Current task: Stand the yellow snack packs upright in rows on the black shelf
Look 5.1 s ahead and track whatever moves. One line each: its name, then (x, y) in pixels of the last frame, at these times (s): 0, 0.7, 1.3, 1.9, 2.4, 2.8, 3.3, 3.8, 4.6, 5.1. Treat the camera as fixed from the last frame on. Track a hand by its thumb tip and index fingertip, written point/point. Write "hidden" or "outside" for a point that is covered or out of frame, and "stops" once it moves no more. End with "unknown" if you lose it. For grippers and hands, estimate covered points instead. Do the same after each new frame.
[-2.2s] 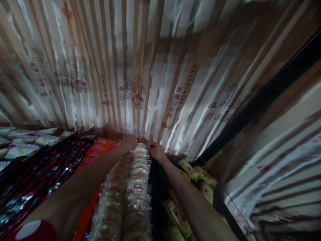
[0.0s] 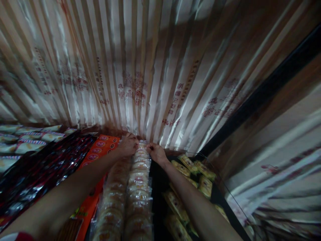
left hand: (138, 146)/(139, 147) (135, 146)/(136, 147) (137, 150)/(136, 151) (135, 151)/(136, 152) (135, 156)/(135, 157) (133, 155)/(134, 157) (134, 158)/(134, 160) (132, 162)/(133, 163) (132, 159)/(133, 161) (132, 168)/(134, 166)
right hand: (147, 148)/(145, 149) (148, 151)/(148, 156) (146, 150)/(145, 152) (147, 162)/(149, 164) (148, 158)/(148, 160) (147, 165)/(147, 168) (149, 162)/(149, 165) (148, 167)/(149, 171) stops

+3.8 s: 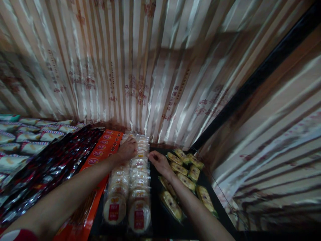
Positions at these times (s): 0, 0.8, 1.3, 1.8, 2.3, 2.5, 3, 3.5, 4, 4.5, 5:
round rice cracker pack with red label: hidden (141, 160) (140, 160) (140, 160) (139, 159) (140, 158) (140, 155) (142, 155) (145, 154) (153, 148) (149, 154)
left hand: (135, 151)/(136, 152) (135, 149)/(136, 151) (135, 156)/(136, 154) (134, 156)/(135, 157) (132, 155)/(135, 156) (132, 153)/(134, 154) (131, 151)/(132, 153) (133, 152)/(133, 153) (134, 155)/(135, 158) (139, 161)/(137, 165) (140, 163)/(138, 167)
right hand: (149, 155)/(149, 159) (149, 156)/(149, 159) (149, 155)/(148, 159) (146, 164)/(148, 165) (147, 166)/(148, 167) (146, 165)/(148, 167) (149, 161)/(151, 161) (152, 158)/(152, 161) (156, 156)/(157, 160) (163, 151)/(165, 153) (154, 145)/(155, 149)

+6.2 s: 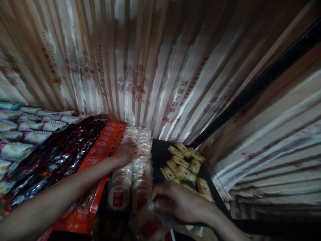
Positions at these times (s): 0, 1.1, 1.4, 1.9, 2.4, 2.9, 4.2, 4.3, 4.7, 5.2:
left hand: (139, 154)/(136, 157) (138, 148)/(138, 151) (137, 148)/(138, 151) (137, 148)/(138, 151) (137, 146)/(138, 149) (142, 158)/(141, 159) (143, 164)/(142, 162) stops
right hand: (161, 205)/(157, 206) (151, 153)/(153, 156) (152, 156)/(154, 159) (151, 160)/(154, 162) (152, 156)/(155, 159) (153, 157)/(156, 160) (154, 169)/(155, 172) (151, 175)/(154, 178) (151, 174)/(152, 177) (152, 171)/(151, 174)

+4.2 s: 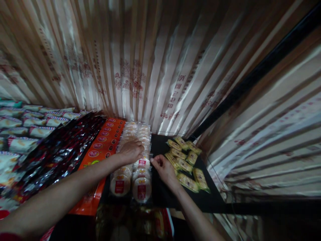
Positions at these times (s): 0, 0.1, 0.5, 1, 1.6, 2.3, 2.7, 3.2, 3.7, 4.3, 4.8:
round rice cracker pack with red label: (142, 190) (142, 190) (142, 190) (142, 190) (142, 190) (141, 188) (140, 180) stops
left hand: (142, 156)/(141, 154) (142, 156)/(140, 154) (140, 156)/(139, 154) (142, 155)/(140, 154) (139, 161)/(140, 159) (139, 162)/(139, 160) (140, 160)/(138, 162) (142, 204)/(144, 197) (138, 235)/(144, 229) outside/(112, 234) outside/(120, 229)
right hand: (152, 159)/(154, 163) (150, 165)/(152, 168) (150, 164)/(151, 167) (150, 161)/(150, 165) (152, 172)/(154, 172) (149, 183)/(150, 180) (147, 176)/(149, 175) (147, 178)/(148, 173) (146, 196)/(146, 191) outside/(121, 225) (139, 226)/(138, 213)

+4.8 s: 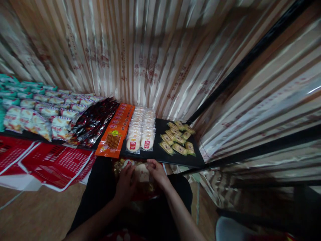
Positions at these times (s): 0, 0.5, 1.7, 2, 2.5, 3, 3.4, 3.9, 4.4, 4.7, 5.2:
round rice cracker pack with red label: (142, 173) (142, 169) (147, 148) (148, 146) (147, 145) stops
round rice cracker pack with red label: (128, 164) (128, 164) (128, 164) (128, 164) (128, 164) (128, 164) (128, 164) (128, 164) (131, 166) (133, 167) (136, 170)
left hand: (135, 177)/(135, 167) (137, 172)/(140, 168) (137, 155)/(140, 148) (136, 155)/(139, 149) (136, 154)/(139, 149) (137, 154)/(139, 151) (134, 155)/(138, 152) (126, 175)/(128, 170) (128, 164)/(128, 161) (127, 169)/(128, 164) (131, 174)/(131, 168)
right hand: (147, 165)/(146, 162) (151, 158)/(148, 163) (151, 148)/(151, 149) (149, 151)/(155, 142) (148, 150)/(151, 140) (148, 148)/(151, 139) (148, 149)/(152, 140) (138, 172)/(134, 169) (134, 169)/(130, 164) (137, 168)/(133, 162) (140, 173)/(140, 172)

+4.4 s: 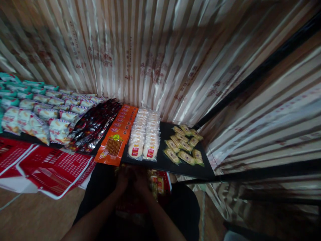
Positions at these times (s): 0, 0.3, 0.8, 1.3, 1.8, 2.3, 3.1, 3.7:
round rice cracker pack with red label: (133, 176) (134, 177) (137, 180) (136, 160) (149, 158) (150, 156) (150, 153) (150, 151)
left hand: (129, 171)/(129, 168) (128, 177)/(129, 171) (132, 184)/(132, 177) (133, 163)/(129, 151) (144, 167)/(149, 157) (146, 164)/(149, 156) (136, 152)/(135, 142) (136, 151)/(136, 142)
right hand: (135, 177)/(131, 171) (138, 176)/(135, 170) (142, 183)/(142, 182) (140, 161)/(141, 160) (153, 159)/(152, 155) (154, 157)/(160, 149) (148, 158)/(151, 152) (148, 155)/(151, 150)

